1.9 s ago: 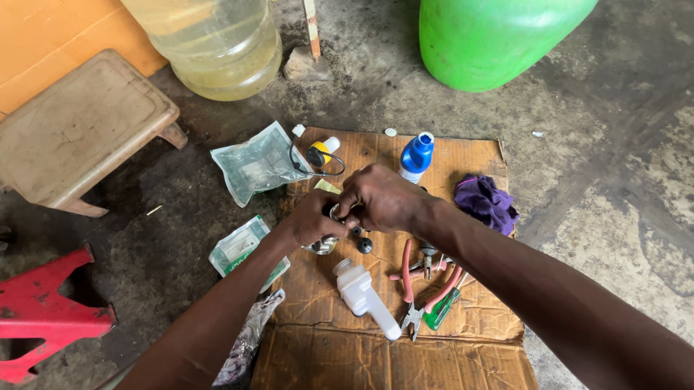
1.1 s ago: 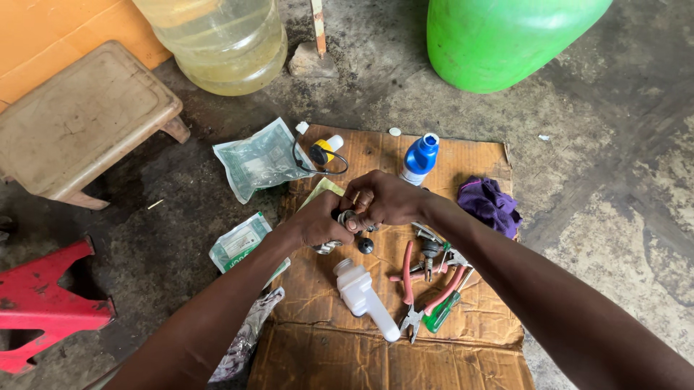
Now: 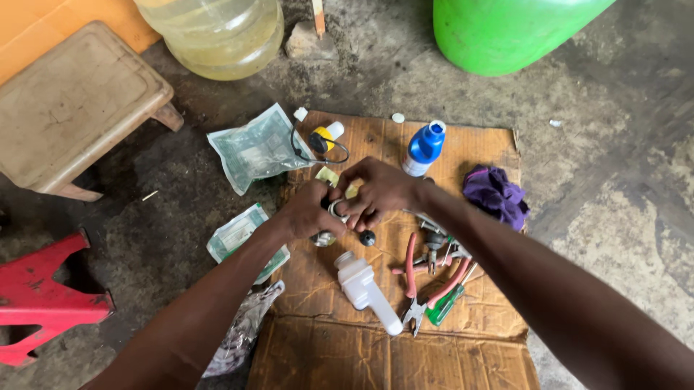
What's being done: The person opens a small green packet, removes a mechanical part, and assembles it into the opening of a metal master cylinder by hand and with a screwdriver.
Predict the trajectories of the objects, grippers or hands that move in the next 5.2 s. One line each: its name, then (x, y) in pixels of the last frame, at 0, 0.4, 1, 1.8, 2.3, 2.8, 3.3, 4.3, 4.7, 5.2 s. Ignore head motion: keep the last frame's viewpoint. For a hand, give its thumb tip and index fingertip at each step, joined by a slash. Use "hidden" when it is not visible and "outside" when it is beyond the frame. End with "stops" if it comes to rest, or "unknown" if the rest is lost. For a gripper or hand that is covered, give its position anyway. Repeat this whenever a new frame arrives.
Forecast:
large green-handled screwdriver: (449, 299) (449, 299) (449, 299) (449, 299) (449, 299) (446, 312) (452, 300) (436, 204) (437, 207) (435, 216)
left hand: (338, 231)/(335, 220) (336, 232)/(339, 220) (338, 230)/(329, 220) (342, 234)/(328, 212) (346, 231)/(350, 224) (346, 231)/(348, 224) (344, 233)/(346, 225) (350, 235)/(348, 229) (356, 237)/(354, 229) (338, 238)/(329, 237)
right hand: (342, 210)/(333, 203) (344, 207)/(327, 205) (343, 208)/(330, 208) (350, 216)/(340, 210) (473, 300)/(442, 292) (450, 303)/(448, 283) (452, 293)/(445, 289) (437, 218)/(424, 206) (433, 223)/(405, 206) (426, 233)/(399, 222)

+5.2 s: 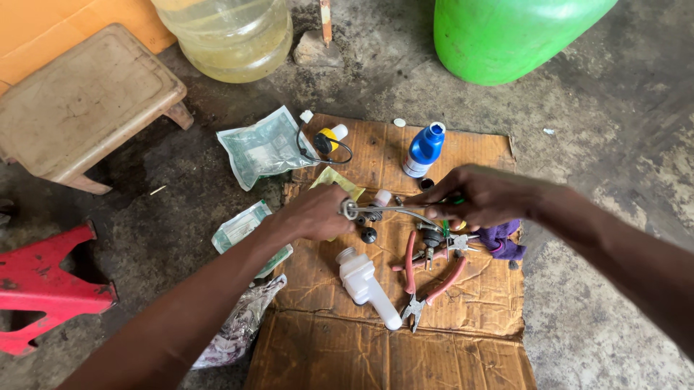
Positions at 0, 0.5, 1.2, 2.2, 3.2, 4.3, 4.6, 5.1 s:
metal master cylinder: (343, 212) (310, 237) (319, 246) (319, 245) (308, 244) (300, 268) (307, 262) (307, 262)
large green-handled screwdriver: (436, 204) (371, 230) hidden (372, 242) hidden (448, 302) stops
black piston with spring: hidden (324, 199) (324, 199) (324, 199) (324, 199) (324, 199) (324, 199) (326, 185)
left hand: (342, 229)/(334, 228) (325, 256)/(310, 246) (341, 267)/(330, 248) (343, 265)/(329, 258) (333, 262)/(321, 246) (345, 228)/(326, 233) (322, 211)/(300, 215) (320, 202)/(307, 208)
right hand: (427, 219)/(401, 211) (382, 232)/(375, 231) (371, 258)/(366, 255) (358, 251)/(344, 235) (356, 253)/(349, 245) (414, 229)/(415, 221) (433, 211)/(425, 191) (440, 206)/(423, 185)

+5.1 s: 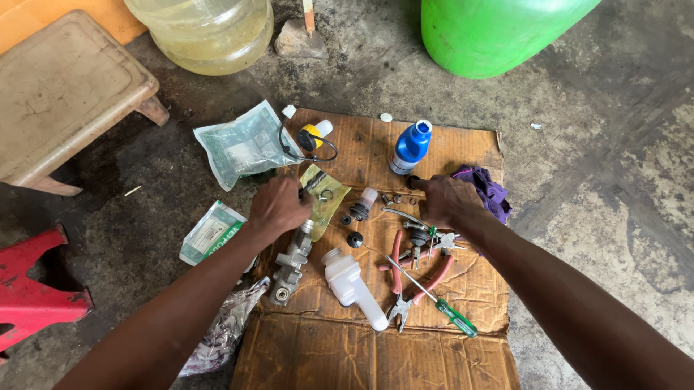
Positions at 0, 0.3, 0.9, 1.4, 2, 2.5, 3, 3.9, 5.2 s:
black piston with spring: (312, 183) (336, 183) (350, 202) (351, 199) (340, 190) (332, 189) (338, 189) (353, 197) (352, 198)
left hand: (307, 200)/(293, 206) (326, 189)/(325, 187) (347, 206)/(345, 194) (343, 204)/(344, 191) (358, 199)/(362, 208) (326, 202)/(319, 196) (323, 184)/(326, 191) (336, 184)/(339, 193) (335, 198)/(338, 198)
right hand: (429, 204)/(412, 183) (425, 203)/(414, 180) (369, 217)/(367, 205) (370, 217)/(366, 200) (352, 212)/(374, 179) (416, 206)/(418, 178) (430, 202)/(411, 179) (370, 215)/(372, 199) (364, 210)/(371, 215)

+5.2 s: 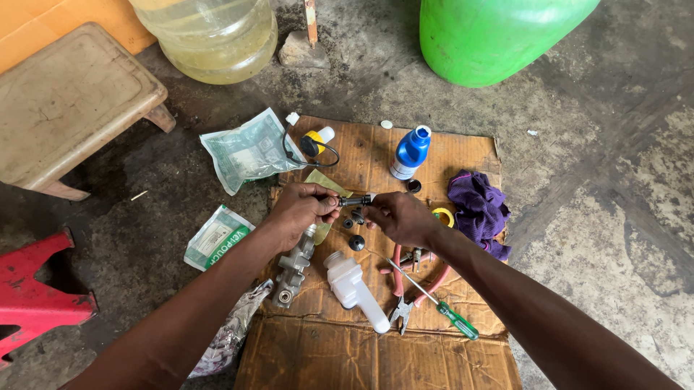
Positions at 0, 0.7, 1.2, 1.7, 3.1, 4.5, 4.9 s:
metal master cylinder: (296, 265) (296, 265) (296, 265) (296, 265) (289, 271) (315, 201) (305, 204)
black piston with spring: (351, 202) (350, 207) (339, 192) (341, 191) (358, 203) (330, 185) (313, 179)
purple cloth: (478, 210) (478, 210) (478, 210) (475, 219) (439, 205) stops
left hand: (335, 202)/(338, 203) (332, 205)/(335, 202) (323, 190)/(325, 189) (324, 188)/(327, 188) (330, 246)/(294, 245) (326, 210)/(323, 202) (316, 208)/(321, 197)
right hand: (363, 214)/(370, 219) (363, 224)/(367, 201) (479, 214)/(489, 192) (470, 209)/(471, 199) (364, 200)/(367, 194) (333, 179)/(335, 164) (326, 192)/(320, 167)

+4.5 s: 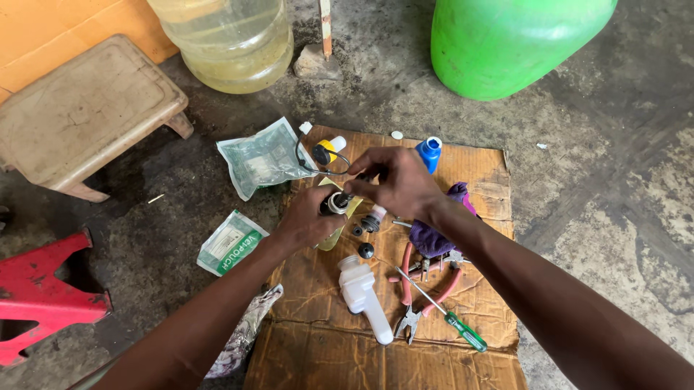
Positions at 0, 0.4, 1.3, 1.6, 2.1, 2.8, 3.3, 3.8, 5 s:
metal master cylinder: (332, 209) (322, 211) (323, 221) (322, 220) (319, 222) (326, 218) (330, 219) (333, 220) (322, 225)
black piston with spring: (347, 194) (331, 188) (335, 194) hidden hidden hidden hidden hidden hidden
left hand: (341, 218)/(338, 210) (331, 216)/(337, 206) (327, 176)/(347, 195) (333, 182)/(348, 209) (323, 189)/(333, 202) (336, 192)/(327, 180) (339, 194)/(323, 184) (354, 232)/(353, 188) (345, 210)/(345, 188)
right hand: (350, 188)/(352, 174) (343, 201)/(338, 176) (335, 203)/(342, 193) (336, 199)/(347, 193) (332, 208)/(339, 198) (339, 185)/(340, 190) (343, 185)/(340, 191) (333, 200)/(336, 206) (314, 193)/(319, 197)

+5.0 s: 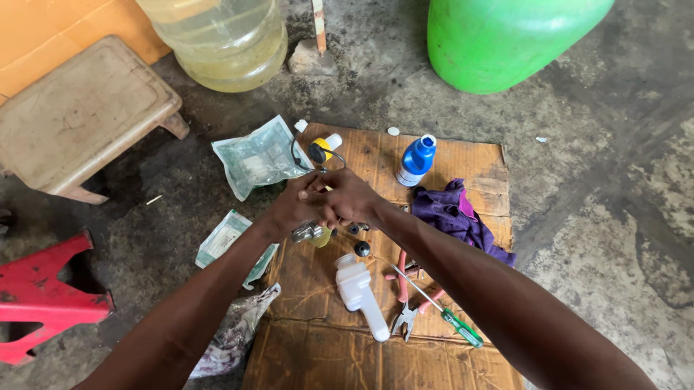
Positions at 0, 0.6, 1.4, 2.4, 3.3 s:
metal master cylinder: (309, 229) (327, 231) (316, 243) (307, 244) (310, 245)
large green-handled screwdriver: (442, 311) (442, 311) (398, 253) (383, 263) (385, 265)
left hand: (335, 212)/(337, 189) (342, 246)/(331, 240) (326, 258)/(314, 252) (308, 262)/(309, 254) (316, 262)/(316, 251)
right hand: (305, 195)/(312, 198) (425, 306)/(424, 295) (403, 260)/(393, 251) (408, 277)/(389, 259) (402, 288)/(394, 266)

